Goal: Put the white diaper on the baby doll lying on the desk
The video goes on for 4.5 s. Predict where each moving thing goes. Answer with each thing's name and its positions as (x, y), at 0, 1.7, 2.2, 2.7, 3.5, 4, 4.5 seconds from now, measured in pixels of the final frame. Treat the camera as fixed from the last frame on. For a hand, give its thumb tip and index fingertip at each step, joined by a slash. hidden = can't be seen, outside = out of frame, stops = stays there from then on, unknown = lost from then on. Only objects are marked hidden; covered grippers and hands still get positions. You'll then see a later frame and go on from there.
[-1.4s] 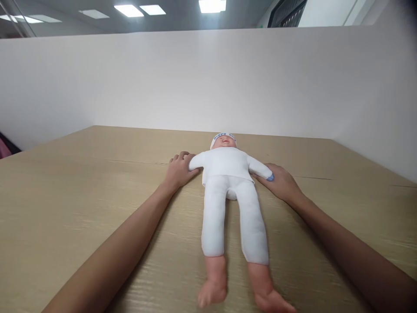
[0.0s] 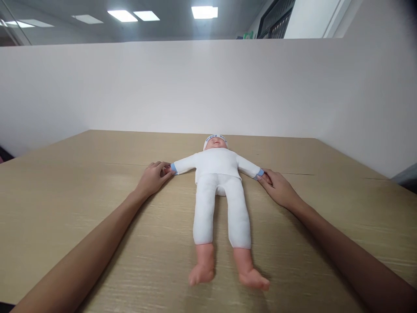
baby doll in white outfit: (218, 174) (223, 182) stops
left hand: (174, 172)/(172, 168) outside unknown
right hand: (258, 177)/(258, 177) outside unknown

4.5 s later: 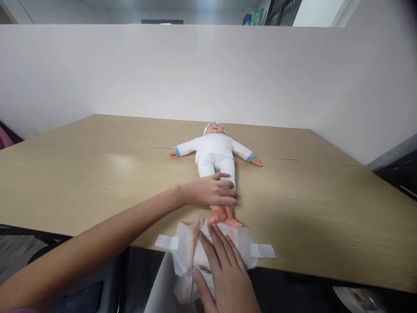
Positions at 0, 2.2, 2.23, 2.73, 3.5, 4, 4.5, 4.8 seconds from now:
baby doll in white outfit: (215, 158) (212, 151) (212, 151) (209, 153) stops
white diaper: (207, 256) (208, 188) (208, 188) (208, 188) (205, 181) (208, 156) (208, 156) (207, 162)
left hand: (222, 206)/(232, 209) (200, 193)/(205, 179) (196, 194)/(200, 181) (174, 198)/(196, 189) (195, 182)/(195, 187) (204, 135)/(201, 146) (200, 137)/(202, 149) (198, 140)/(200, 153)
right hand: (199, 269)/(198, 234) (232, 181)/(222, 171) (233, 181)/(222, 174) (234, 195)/(221, 195) (227, 192)/(214, 185) (218, 142)/(219, 150) stops

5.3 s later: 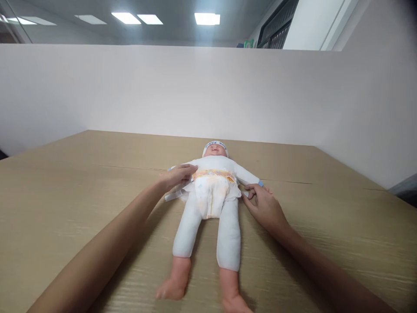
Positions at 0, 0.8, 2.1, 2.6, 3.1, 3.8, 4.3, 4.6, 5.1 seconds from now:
white diaper: (212, 193) (212, 202) (212, 203) (212, 204) (212, 205) (210, 197) (207, 206) (204, 197) (210, 197)
left hand: (202, 166)/(196, 174) (241, 191)/(235, 181) (238, 193)/(236, 180) (237, 192)/(236, 171) (234, 192)/(236, 171) (179, 192)/(172, 194) (181, 173)/(173, 184) (192, 167)/(185, 178) (200, 167)/(200, 174)
right hand: (244, 194)/(245, 191) (241, 196)/(248, 196) (234, 178)/(243, 188) (227, 174)/(234, 185) (235, 201)/(229, 182) (232, 204)/(226, 182) (174, 190)/(190, 203) (199, 168)/(195, 183) (204, 169)/(214, 179)

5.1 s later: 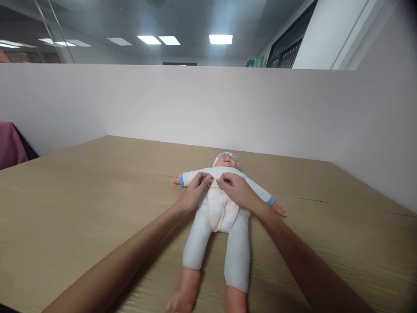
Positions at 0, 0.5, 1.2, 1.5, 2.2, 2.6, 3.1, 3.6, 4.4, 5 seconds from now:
left hand: (211, 176)/(210, 183) (210, 180)/(205, 183) (214, 233)/(203, 229) (215, 226)/(204, 229) (214, 224)/(208, 226) (214, 219)/(201, 206) (215, 220)/(206, 210) (215, 220)/(212, 220) (206, 211)/(205, 209) (199, 185)/(195, 172)
right hand: (216, 179)/(225, 189) (220, 183)/(222, 182) (237, 240)/(236, 240) (226, 237)/(227, 228) (223, 239)/(227, 226) (234, 224)/(246, 221) (233, 226)/(234, 228) (233, 226)/(235, 227) (238, 231)/(239, 226) (253, 195)/(255, 182)

